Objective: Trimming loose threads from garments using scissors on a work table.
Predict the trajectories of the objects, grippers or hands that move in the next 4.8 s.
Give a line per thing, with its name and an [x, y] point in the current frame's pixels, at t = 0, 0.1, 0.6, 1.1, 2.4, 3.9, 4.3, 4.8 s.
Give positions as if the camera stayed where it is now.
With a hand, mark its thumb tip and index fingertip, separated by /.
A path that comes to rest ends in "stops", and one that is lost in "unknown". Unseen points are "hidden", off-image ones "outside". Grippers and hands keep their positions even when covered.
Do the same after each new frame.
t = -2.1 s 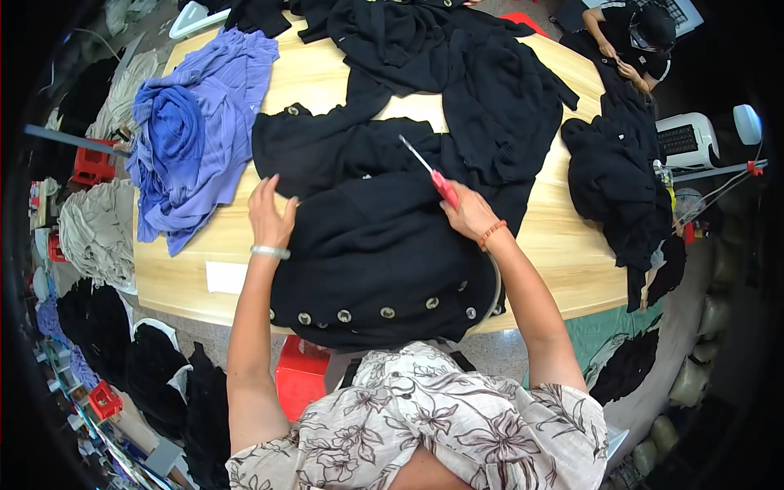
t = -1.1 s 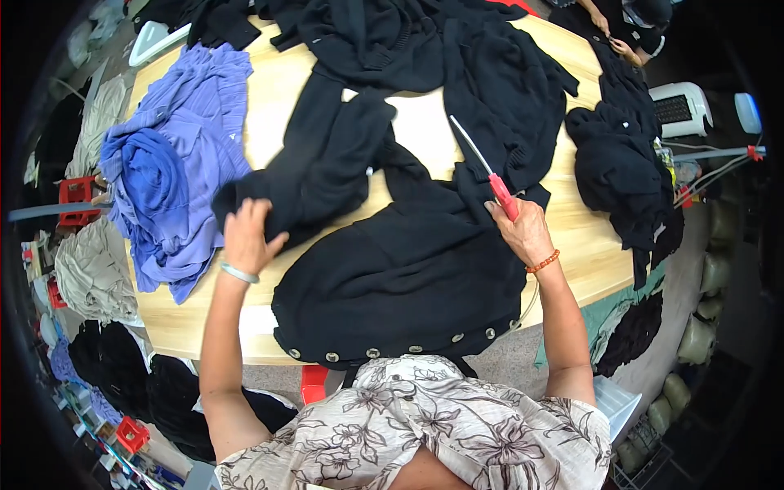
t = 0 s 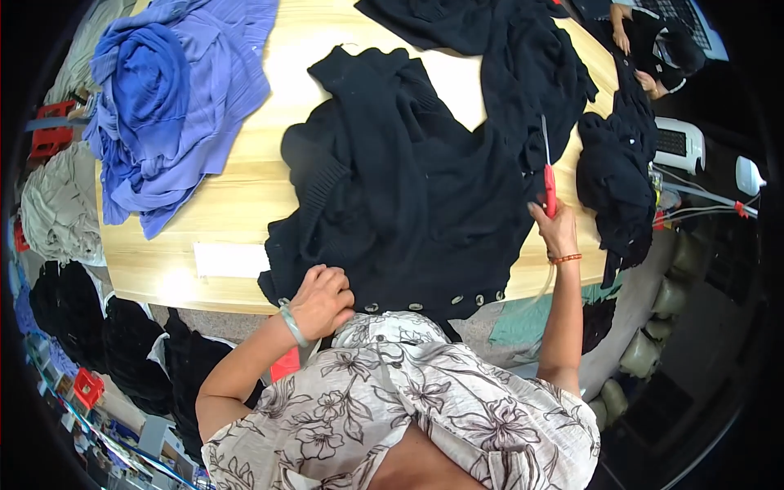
red air blow gun with metal nozzle: [549, 179] [530, 160] [434, 116] [527, 279] [536, 266] [509, 310] [474, 316] [370, 342]
black buttoned cardigan: [380, 184] [381, 187] [411, 207] [423, 213] [412, 220] [407, 230] [400, 233] [397, 225]
left hand: [350, 313]/[348, 303] [353, 290]/[349, 280] [353, 265]/[369, 250] [362, 243]/[338, 207] [298, 300]/[287, 300] [480, 276]/[491, 251] [433, 304]/[425, 269] [311, 301]/[285, 277]
right hand: [531, 206]/[540, 199] [508, 184]/[521, 181] [436, 157]/[441, 151] [509, 299]/[515, 301] [520, 285]/[526, 276] [517, 327]/[519, 313] [486, 331]/[488, 316] [400, 345]/[397, 332]

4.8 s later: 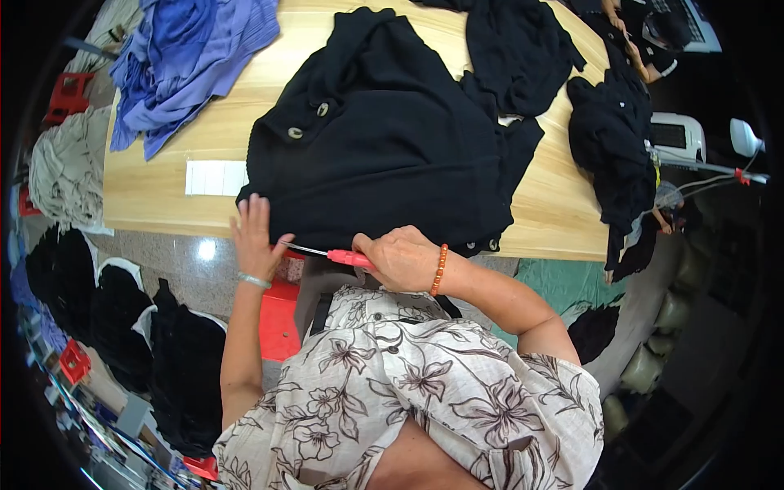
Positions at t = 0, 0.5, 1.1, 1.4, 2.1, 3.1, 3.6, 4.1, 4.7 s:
red air blow gun with metal nozzle: [341, 256] [406, 224] [336, 84] [318, 91] [523, 228] [428, 277] [461, 279] [484, 276] [503, 273]
black buttoned cardigan: [380, 147] [384, 135] [393, 149] [390, 148] [401, 158] [398, 158] [416, 164] [416, 156] [406, 148]
left hand: [288, 233]/[264, 199] [289, 138]/[298, 120] [370, 279]/[383, 266] [337, 268]/[349, 253] [330, 240]/[333, 221] [371, 246]/[370, 224] [420, 237]/[431, 217] [451, 227]/[474, 209] [463, 202]/[468, 196]
right hand: [375, 264]/[371, 247] [426, 235]/[421, 207] [328, 132]/[352, 102] [332, 109]/[334, 112] [520, 244]/[527, 249] [450, 294]/[442, 276] [471, 298]/[473, 280] [492, 293]/[494, 279] [507, 292]/[510, 282]

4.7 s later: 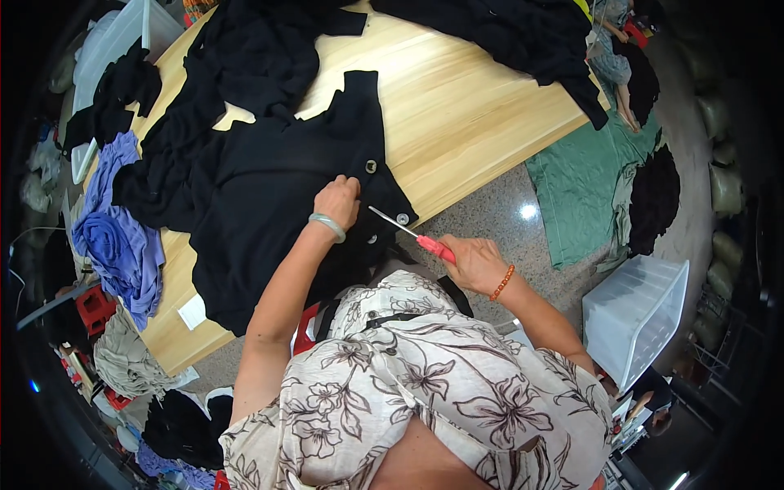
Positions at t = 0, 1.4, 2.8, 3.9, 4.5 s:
red air blow gun with metal nozzle: [426, 243] [336, 176] [249, 120] [321, 3] [361, 174]
black buttoned cardigan: [288, 196] [295, 232] stops
black buttoned cardigan: [178, 147] [203, 149] [238, 151] [168, 126] [269, 193]
left hand: [355, 202]/[353, 193] [143, 182]/[124, 176] [171, 269]/[168, 251] unknown
right hand: [444, 259]/[445, 245] [332, 187]/[336, 173] [269, 155]/[264, 128] [287, 109]/[288, 78] [366, 212]/[368, 178]

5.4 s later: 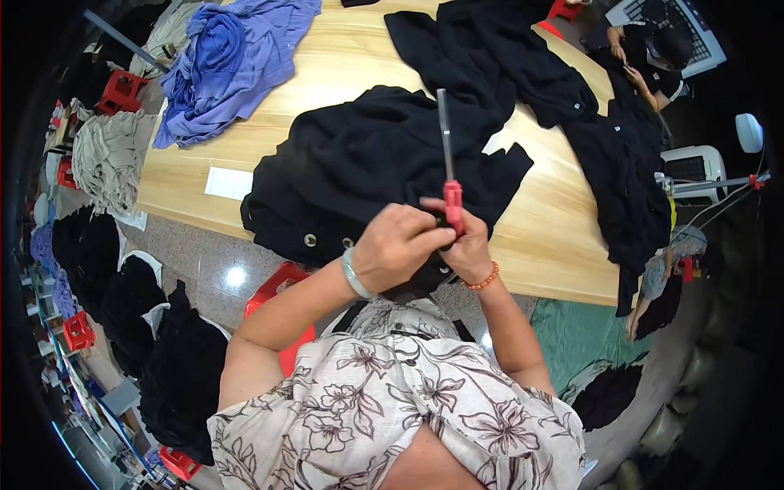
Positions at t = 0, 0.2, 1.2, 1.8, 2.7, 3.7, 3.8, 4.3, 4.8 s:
red air blow gun with metal nozzle: [452, 196] [543, 196] [589, 38] [455, 253] [398, 191] [531, 228] [530, 232] [502, 257] [448, 255]
black buttoned cardigan: [380, 159] [401, 159] [453, 168] [395, 182] [433, 179] [414, 183] [414, 183] [405, 177] [391, 175]
left hand: [418, 244]/[441, 228] [355, 188]/[364, 156] [270, 129]/[346, 91] [318, 238]/[333, 198] [346, 243]/[371, 214] [438, 234]/[457, 212] [456, 239]/[477, 216] [469, 227]/[478, 199] [402, 249]/[397, 199]
right hand: [431, 237]/[433, 199] [499, 224]/[501, 203] [543, 13]/outside [441, 282]/[458, 243] [405, 227]/[419, 201] [536, 240]/[541, 227] [532, 243]/[537, 229] [510, 277]/[517, 266] [462, 273]/[465, 258]

